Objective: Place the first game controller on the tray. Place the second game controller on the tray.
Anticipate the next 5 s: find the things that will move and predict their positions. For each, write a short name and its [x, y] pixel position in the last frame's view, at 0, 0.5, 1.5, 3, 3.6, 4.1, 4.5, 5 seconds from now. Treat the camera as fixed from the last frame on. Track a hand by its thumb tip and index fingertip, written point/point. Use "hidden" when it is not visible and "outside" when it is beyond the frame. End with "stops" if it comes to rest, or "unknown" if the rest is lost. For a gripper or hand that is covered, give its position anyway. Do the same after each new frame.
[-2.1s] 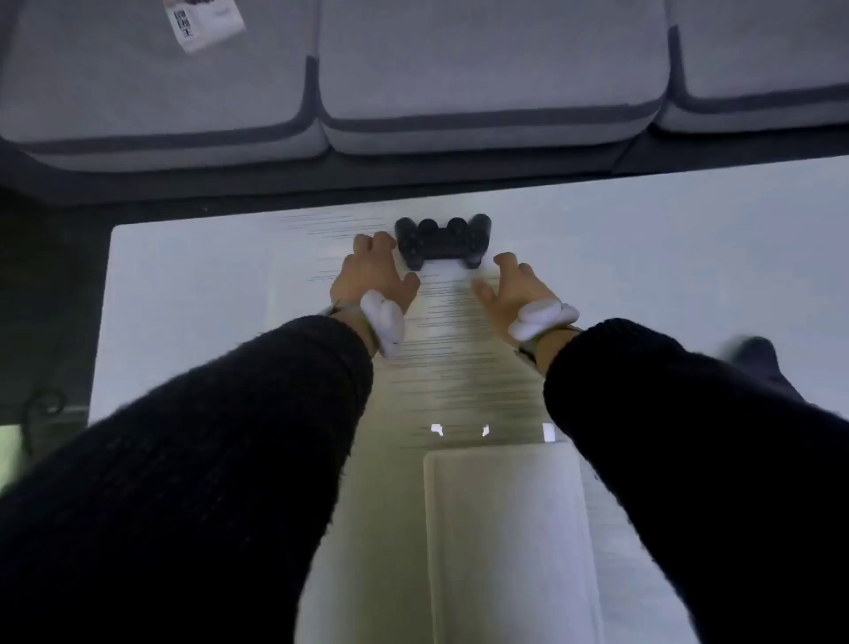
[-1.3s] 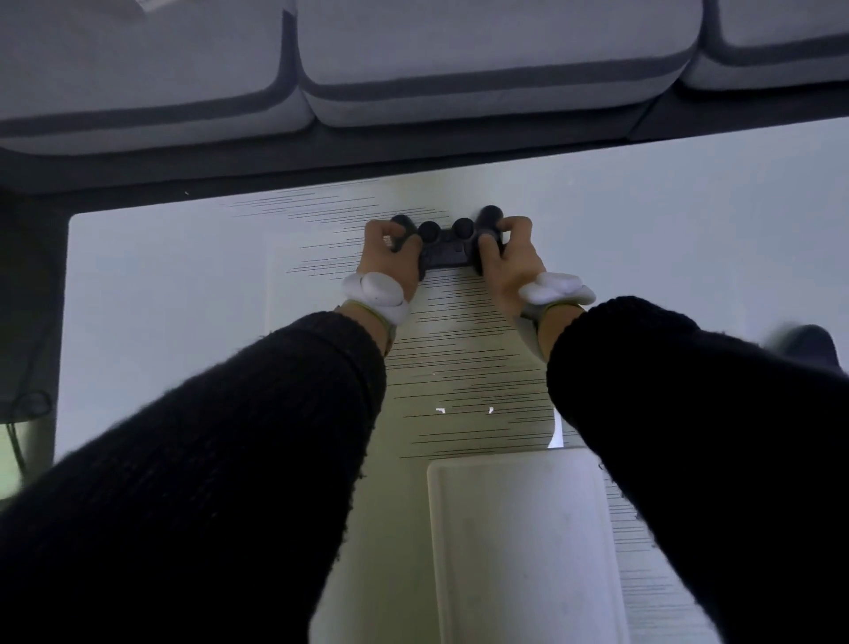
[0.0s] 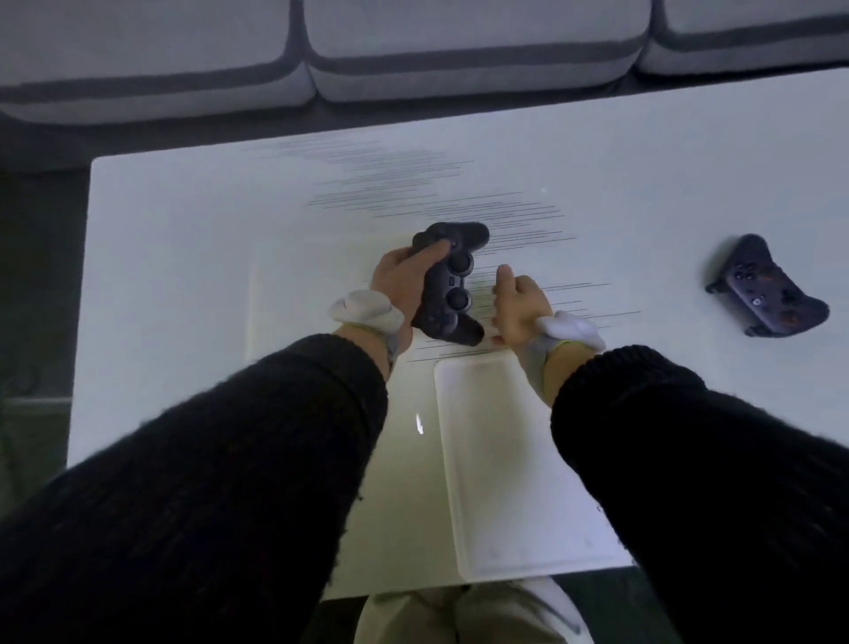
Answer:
black PlayStation-style game controller: [443, 281] [487, 369] [505, 378] [508, 366] stops
black PlayStation-style game controller: hidden [109, 550] [109, 550] [109, 550] [102, 562] [131, 543] [137, 523] [215, 445]
left hand: [448, 245]/[454, 252] [510, 328]/[494, 329] [467, 382]/[473, 379] [236, 412]/[240, 400] [36, 564]/[27, 563] [98, 543]/[93, 557] [141, 534]/[113, 527] [128, 463]/[155, 469]
right hand: [499, 257]/[494, 293] [517, 305]/[520, 345] [552, 355]/[546, 355] [329, 391]/[337, 365] [141, 524]/[166, 491] [98, 522]/[126, 491] [83, 515]/[128, 476] [195, 397]/[224, 405]

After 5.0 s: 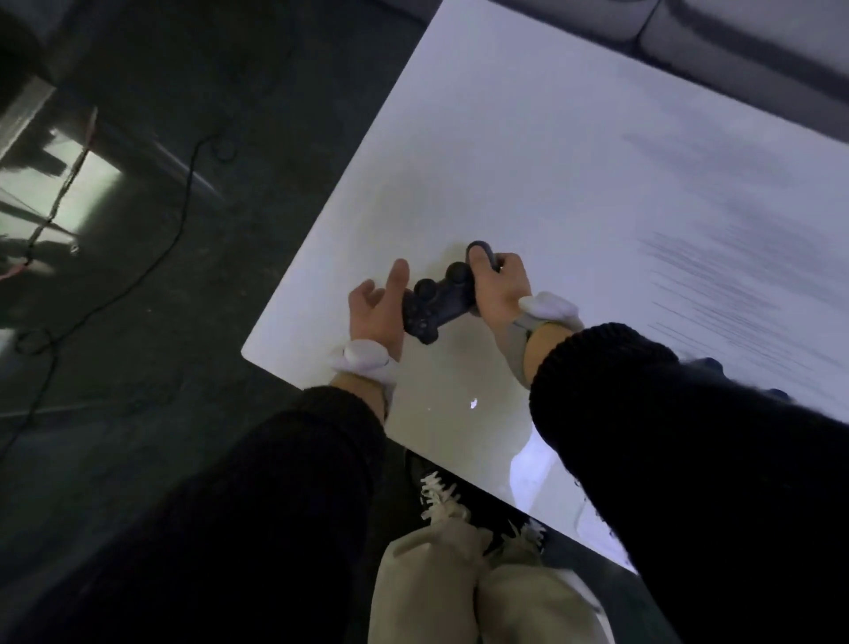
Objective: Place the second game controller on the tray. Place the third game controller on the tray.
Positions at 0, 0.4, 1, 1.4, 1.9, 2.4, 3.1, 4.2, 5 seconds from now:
black PlayStation-style game controller: [444, 295] [559, 302] [682, 318] [717, 398] [743, 415] [712, 458] [689, 456] stops
left hand: [409, 265]/[394, 283] [555, 283]/[555, 288] [778, 300]/[732, 308] [825, 416]/[803, 389] [741, 375]/[720, 387] [699, 430]/[689, 433] [679, 435]/[670, 429] outside/[830, 384] outside
right hand: [477, 246]/[482, 267] [622, 282]/[625, 284] [784, 343]/[743, 348] outside/[814, 395] outside/[807, 434] [827, 467]/[794, 507] [777, 472]/[751, 493] outside outside

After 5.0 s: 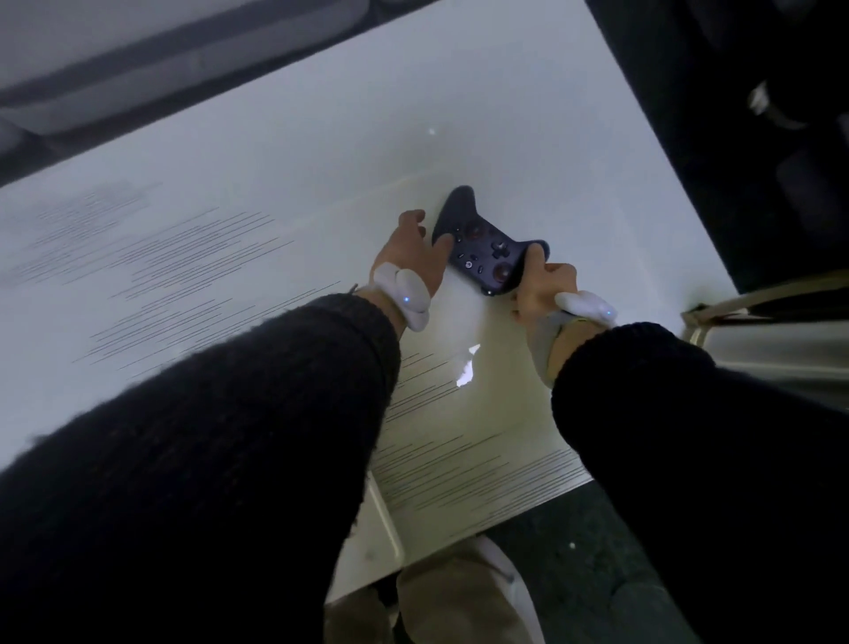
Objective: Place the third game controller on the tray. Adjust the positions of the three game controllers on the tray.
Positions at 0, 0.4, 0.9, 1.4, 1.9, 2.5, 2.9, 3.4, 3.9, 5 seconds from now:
dark purple Xbox-style game controller: [486, 248] [481, 259] [410, 318] [272, 445] [186, 464] [250, 536] [288, 559] [300, 553] [299, 548] [315, 535]
white rectangular tray: [365, 542] [365, 542] [365, 542] [365, 542] [365, 542] [365, 542] [365, 542] [365, 542] [365, 542] [271, 522]
left hand: [448, 231]/[422, 212] [450, 257]/[416, 229] [400, 312]/[382, 313] [240, 387]/[229, 388] [114, 476]/[144, 460] [171, 550]/[192, 581] [222, 572]/[237, 596] [232, 579]/[247, 576] [235, 570]/[247, 562] [210, 543]/[213, 515]
right hand: [529, 239]/[525, 272] [522, 243]/[525, 264] [427, 244]/[421, 286] [240, 366]/[260, 377] [172, 467]/[206, 496] [271, 490]/[297, 493] [312, 509]/[333, 521] [335, 519]/[337, 522] [332, 515]/[337, 518] [357, 463]/[368, 447]

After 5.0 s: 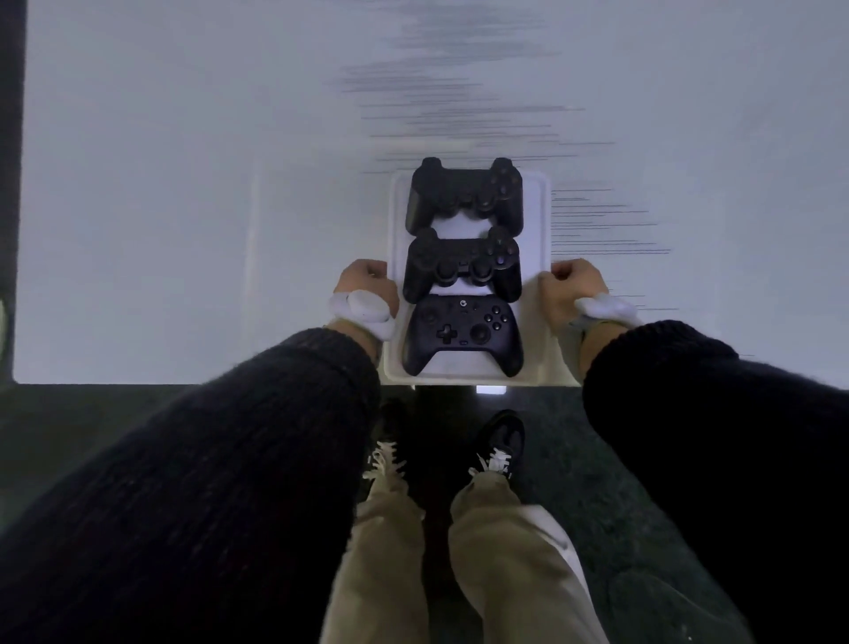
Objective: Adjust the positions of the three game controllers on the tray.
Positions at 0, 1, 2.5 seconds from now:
black PlayStation-style game controller: [466, 190] [219, 191] [34, 198]
black PlayStation-style game controller: [463, 259] [236, 260] [56, 264]
dark purple Xbox-style game controller: [463, 328] [251, 328] [72, 326]
white rectangular tray: [468, 275] [250, 277] [78, 276]
left hand: [384, 285]/[383, 271] [173, 267]/[179, 272] outside/[12, 275]
right hand: [546, 270]/[548, 270] [330, 265]/[339, 262] [152, 274]/[162, 270]

